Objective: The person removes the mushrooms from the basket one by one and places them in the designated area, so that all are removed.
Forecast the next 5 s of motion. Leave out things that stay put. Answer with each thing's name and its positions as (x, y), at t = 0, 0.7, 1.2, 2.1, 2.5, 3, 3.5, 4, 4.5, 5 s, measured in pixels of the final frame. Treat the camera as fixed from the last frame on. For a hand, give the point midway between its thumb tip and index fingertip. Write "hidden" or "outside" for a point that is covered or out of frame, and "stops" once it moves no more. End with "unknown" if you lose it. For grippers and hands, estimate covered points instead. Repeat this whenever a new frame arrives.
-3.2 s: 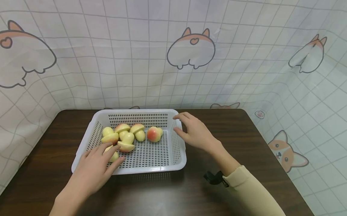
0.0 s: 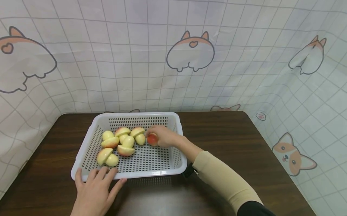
yellow toy mushroom with reddish cap: (153, 139) (152, 142) (153, 143) (152, 140) (153, 134) (157, 131) (167, 127) (182, 124) (191, 125) (194, 128)
right hand: (153, 138) (150, 142) (149, 142) (147, 138) (148, 132) (152, 129) (162, 125) (178, 121) (186, 122) (189, 125)

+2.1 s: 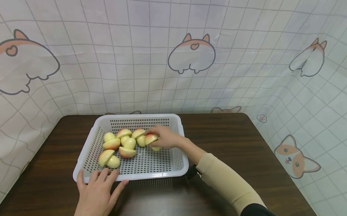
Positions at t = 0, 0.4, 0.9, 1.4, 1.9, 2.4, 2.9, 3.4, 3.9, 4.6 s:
yellow toy mushroom with reddish cap: (153, 141) (154, 135) (158, 133) (168, 129) (184, 125) (192, 127) (196, 130) (194, 132) stops
right hand: (148, 139) (150, 133) (154, 130) (164, 126) (179, 122) (188, 123) (190, 126) (189, 128) (188, 131) (188, 130)

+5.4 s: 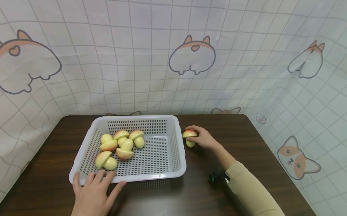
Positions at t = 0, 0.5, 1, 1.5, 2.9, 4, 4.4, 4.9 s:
right hand: (185, 133) (184, 133) (186, 133) (188, 132) (179, 115) (149, 126) (146, 132) (145, 129)

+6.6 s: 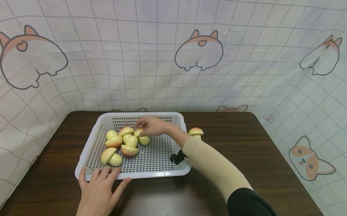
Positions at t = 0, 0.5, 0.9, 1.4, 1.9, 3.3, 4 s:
yellow toy mushroom with reddish cap: (142, 136) (143, 137) (144, 139) (145, 140) (144, 138) (154, 126) (170, 122)
right hand: (139, 130) (140, 134) (141, 136) (141, 139) (140, 136) (148, 124) (164, 119)

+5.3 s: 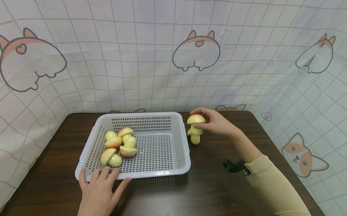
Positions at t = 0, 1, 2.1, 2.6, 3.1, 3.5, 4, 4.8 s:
yellow toy mushroom with reddish cap: (196, 123) (210, 129) (212, 132) stops
right hand: (191, 120) (205, 125) (207, 129) (206, 130) (207, 130) (207, 129) (207, 129) (210, 126)

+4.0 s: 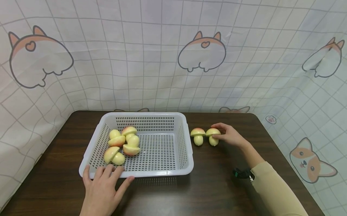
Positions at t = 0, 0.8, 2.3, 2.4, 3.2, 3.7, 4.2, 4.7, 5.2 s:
right hand: (210, 130) (213, 128) (185, 101) (181, 101) (156, 106) (141, 115) (135, 122) (132, 127) (131, 132)

